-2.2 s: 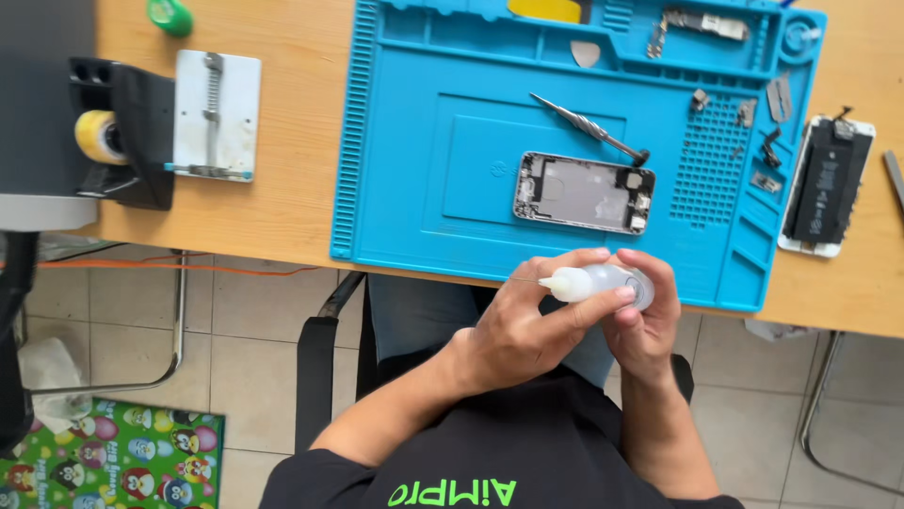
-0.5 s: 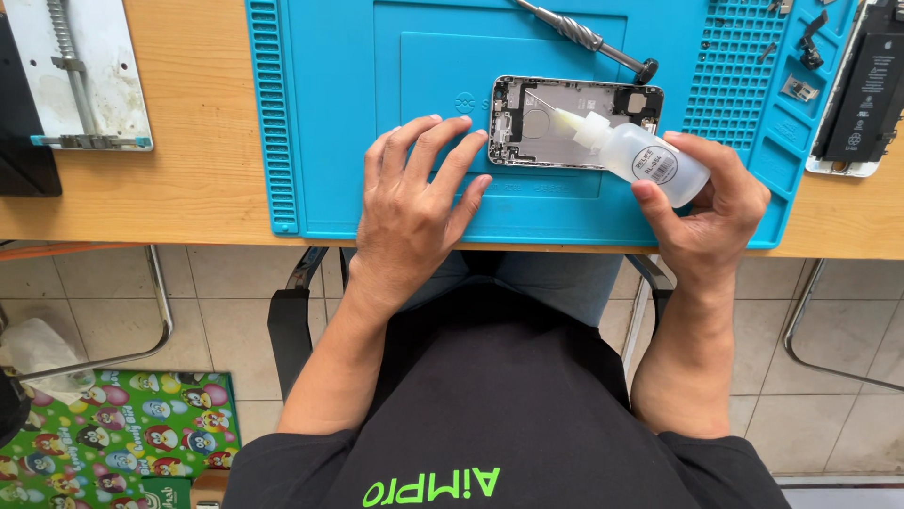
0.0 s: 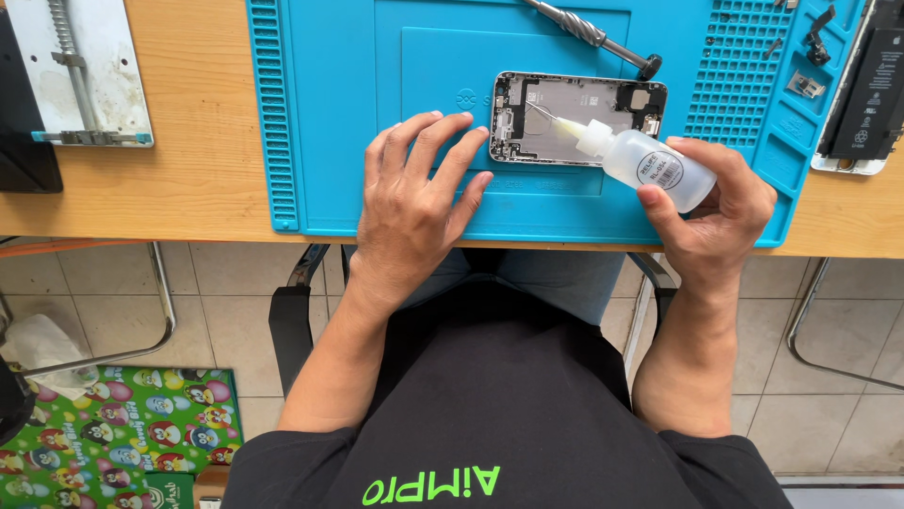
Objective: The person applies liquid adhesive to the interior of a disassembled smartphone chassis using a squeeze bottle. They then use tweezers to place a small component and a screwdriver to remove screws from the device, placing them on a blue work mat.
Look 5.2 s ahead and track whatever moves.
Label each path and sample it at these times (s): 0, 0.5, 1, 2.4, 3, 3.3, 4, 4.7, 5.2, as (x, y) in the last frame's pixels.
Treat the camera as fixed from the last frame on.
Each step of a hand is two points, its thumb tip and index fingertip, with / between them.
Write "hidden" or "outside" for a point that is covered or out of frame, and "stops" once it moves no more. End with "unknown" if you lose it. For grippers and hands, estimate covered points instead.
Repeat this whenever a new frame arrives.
translucent squeeze bottle with needle tip: (650, 165) (653, 174) (654, 186) (658, 186) (665, 186) (675, 185) (769, 160) (159, 94) (137, 91)
left hand: (487, 167)/(482, 133) (486, 168)/(481, 134) (485, 169)/(481, 135) (486, 168)/(481, 134) (486, 168)/(481, 134) (485, 168)/(481, 134) (497, 174)/(484, 114) (222, 86)/(148, 57) (190, 89)/(12, 61)
right hand: (644, 184)/(675, 149) (646, 191)/(677, 157) (650, 202)/(676, 166) (658, 202)/(679, 168) (668, 198)/(683, 168) (676, 195)/(694, 168) (790, 191)/(797, 149) (832, 148)/(852, 124) outside

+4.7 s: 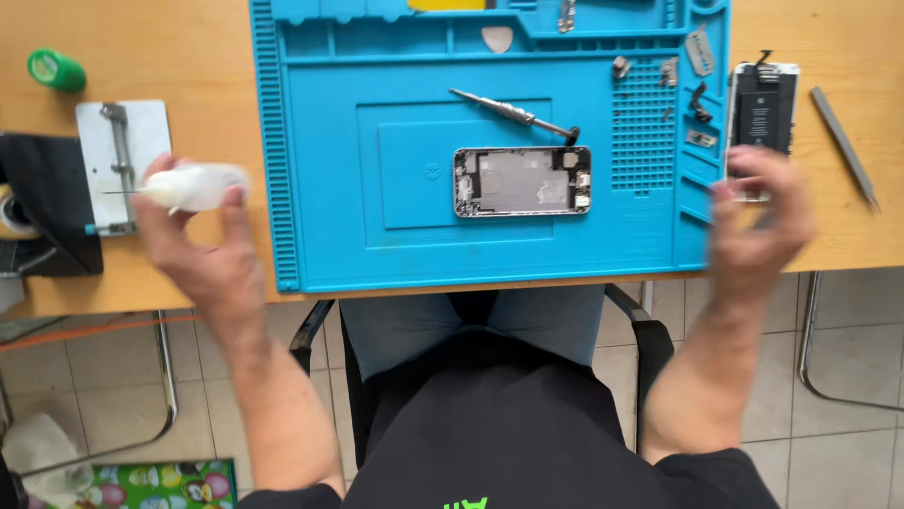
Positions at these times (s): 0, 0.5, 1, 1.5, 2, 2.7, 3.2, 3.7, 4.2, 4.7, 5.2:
metal tweezers: (843, 146) (858, 143) (804, 178) (543, 254) (552, 247) (544, 247) (542, 245) (541, 243) (530, 233) stops
left hand: (242, 177)/(190, 161) (217, 182)/(95, 172) (258, 234)/(227, 214) (464, 213)/(469, 187) (474, 185)/(468, 189) (478, 193)/(474, 183) (471, 176)/(469, 179) stops
right hand: (723, 181)/(732, 162) (864, 164)/(864, 162) (845, 214)/(834, 188) (526, 247)/(531, 239) (533, 241)/(535, 234) (532, 244)/(528, 232) (529, 244)/(527, 230) (530, 243)/(527, 228) (523, 234)/(516, 217) stops

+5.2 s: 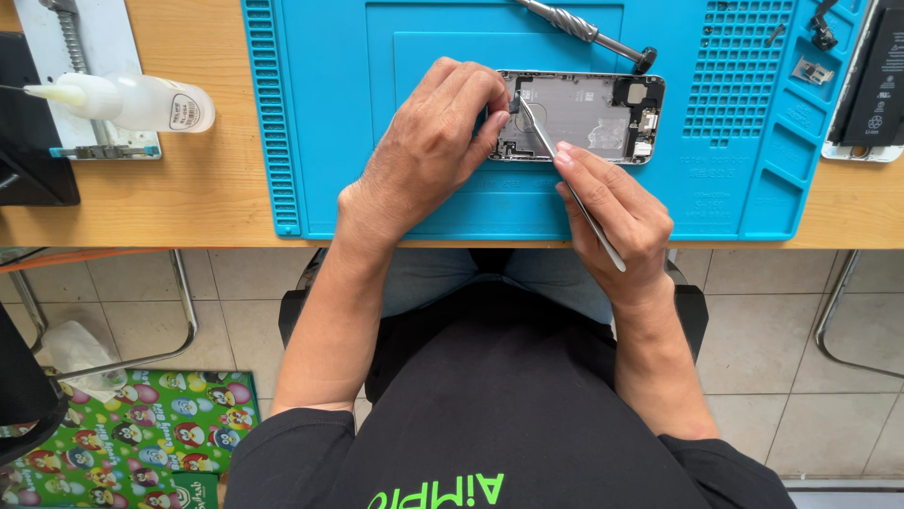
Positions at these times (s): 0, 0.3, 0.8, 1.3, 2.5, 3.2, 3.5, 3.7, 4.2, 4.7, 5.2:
metal tweezers: (573, 185) (574, 183) (572, 179) (571, 176) (581, 174) (576, 173) (577, 174) (582, 172) (599, 189) (614, 184) (722, 208)
small silver phone component: hidden hidden hidden hidden hidden hidden hidden hidden hidden (498, 105) (585, 61)
left hand: (505, 109)/(497, 111) (504, 111)/(497, 110) (504, 112)/(497, 113) (504, 111)/(497, 112) (501, 113)/(496, 114) (502, 116)/(498, 114) (503, 114)/(499, 113) (500, 115)/(495, 112) (472, 94)/(490, 77) (495, 107)/(493, 95) (574, 55)/(571, 59)
right hand: (562, 179)/(556, 161) (564, 177)/(556, 158) (565, 174)/(557, 156) (566, 171)/(557, 152) (575, 171)/(569, 151) (570, 171)/(563, 149) (573, 170)/(567, 150) (576, 170)/(573, 147) (584, 188)/(583, 163) (599, 185)/(600, 161) (713, 223)/(736, 191)

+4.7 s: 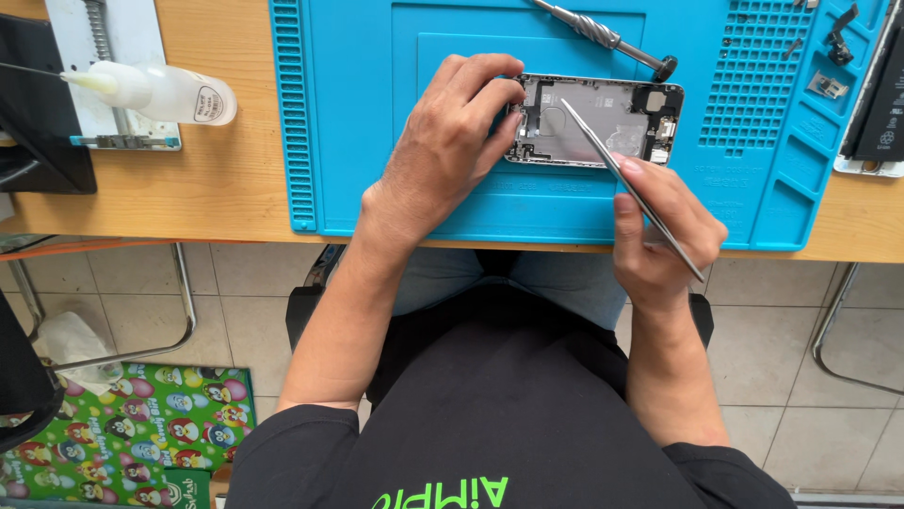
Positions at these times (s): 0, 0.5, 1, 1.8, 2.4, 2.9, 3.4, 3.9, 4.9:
metal tweezers: (633, 189) (739, 216) (769, 221) (682, 200) (585, 193) (566, 198) (632, 190) (638, 188) (591, 181)
small silver phone component: (520, 107) (613, 66) (659, 43) (723, 11) stops
left hand: (517, 109)/(516, 98) (600, 60)/(598, 65) (724, 12)/(714, 22) (515, 31)/(529, 23) (501, 103)/(509, 88) (503, 114)/(514, 88) (537, 168)/(526, 121) (526, 114)/(515, 114) (522, 92)/(516, 97)
right hand: (619, 190)/(620, 166) (730, 231)/(754, 200) (759, 241)/(786, 212) (667, 198)/(671, 167) (569, 189)/(565, 169) (554, 192)/(547, 176) (618, 189)/(620, 160) (626, 185)/(625, 159) (574, 177)/(567, 155)

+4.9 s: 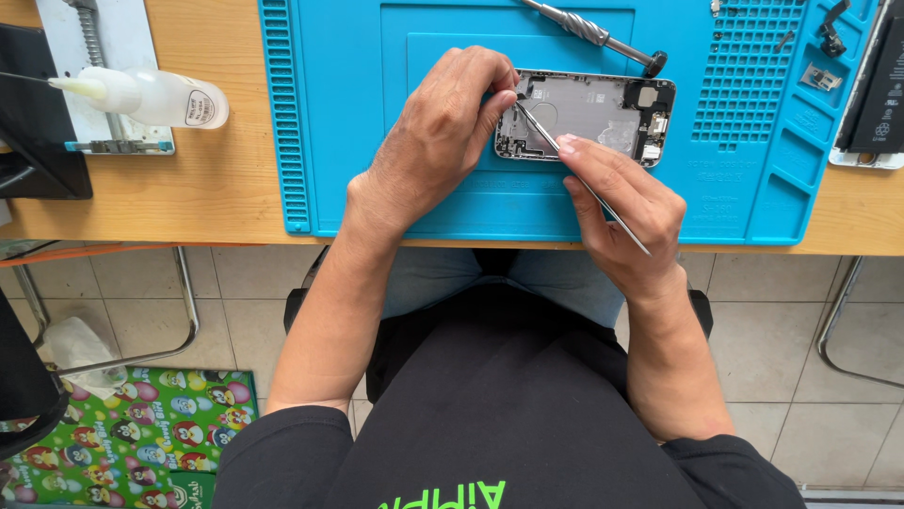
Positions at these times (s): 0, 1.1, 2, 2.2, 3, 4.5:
metal tweezers: (583, 180) (586, 176) (585, 180) (582, 173) (648, 183) outside
left hand: (513, 92)/(506, 97) (512, 95)/(506, 98) (502, 94)/(501, 98) (502, 94)/(500, 99) (510, 83)/(508, 87) (527, 168)/(520, 65)
right hand: (567, 176)/(559, 154) (566, 173)/(556, 151) (563, 174)/(553, 155) (564, 173)/(554, 153) (633, 183)/(636, 153) outside

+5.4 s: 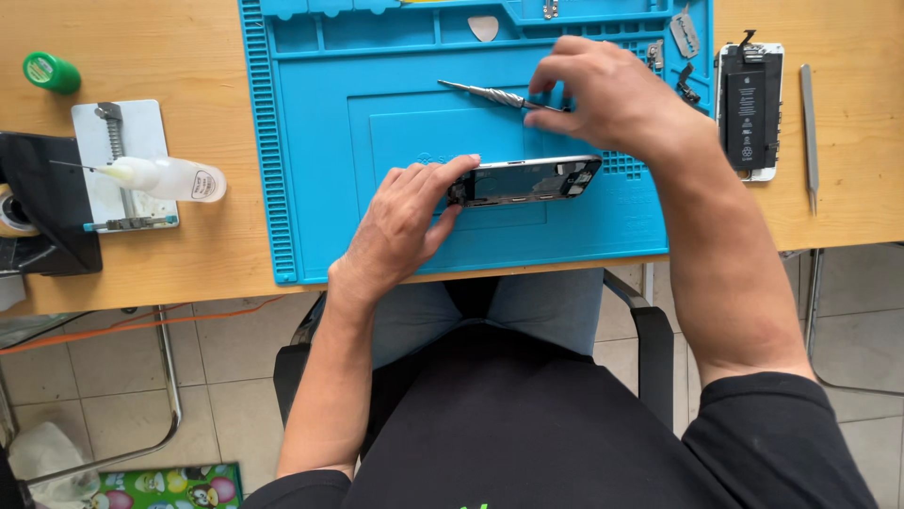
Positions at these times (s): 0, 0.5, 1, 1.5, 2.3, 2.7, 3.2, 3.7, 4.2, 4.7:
open silver smartphone chassis: (524, 180) (522, 179) (492, 198) stops
silver precision screwdriver with black cap: (506, 98) (726, 59) (640, 180) (560, 182) (559, 171) (561, 170) stops
left hand: (454, 202)/(474, 157) (455, 211)/(472, 155) (418, 220)/(440, 178) (418, 215)/(448, 175) stops
right hand: (533, 113)/(537, 89) (702, 56)/(712, 50) (653, 175)/(693, 144) (554, 195)/(598, 157) (547, 184)/(590, 144) (558, 178)/(594, 146) (561, 173)/(587, 153) (554, 169)/(575, 156) (549, 174)/(579, 153) (557, 171)/(577, 149)

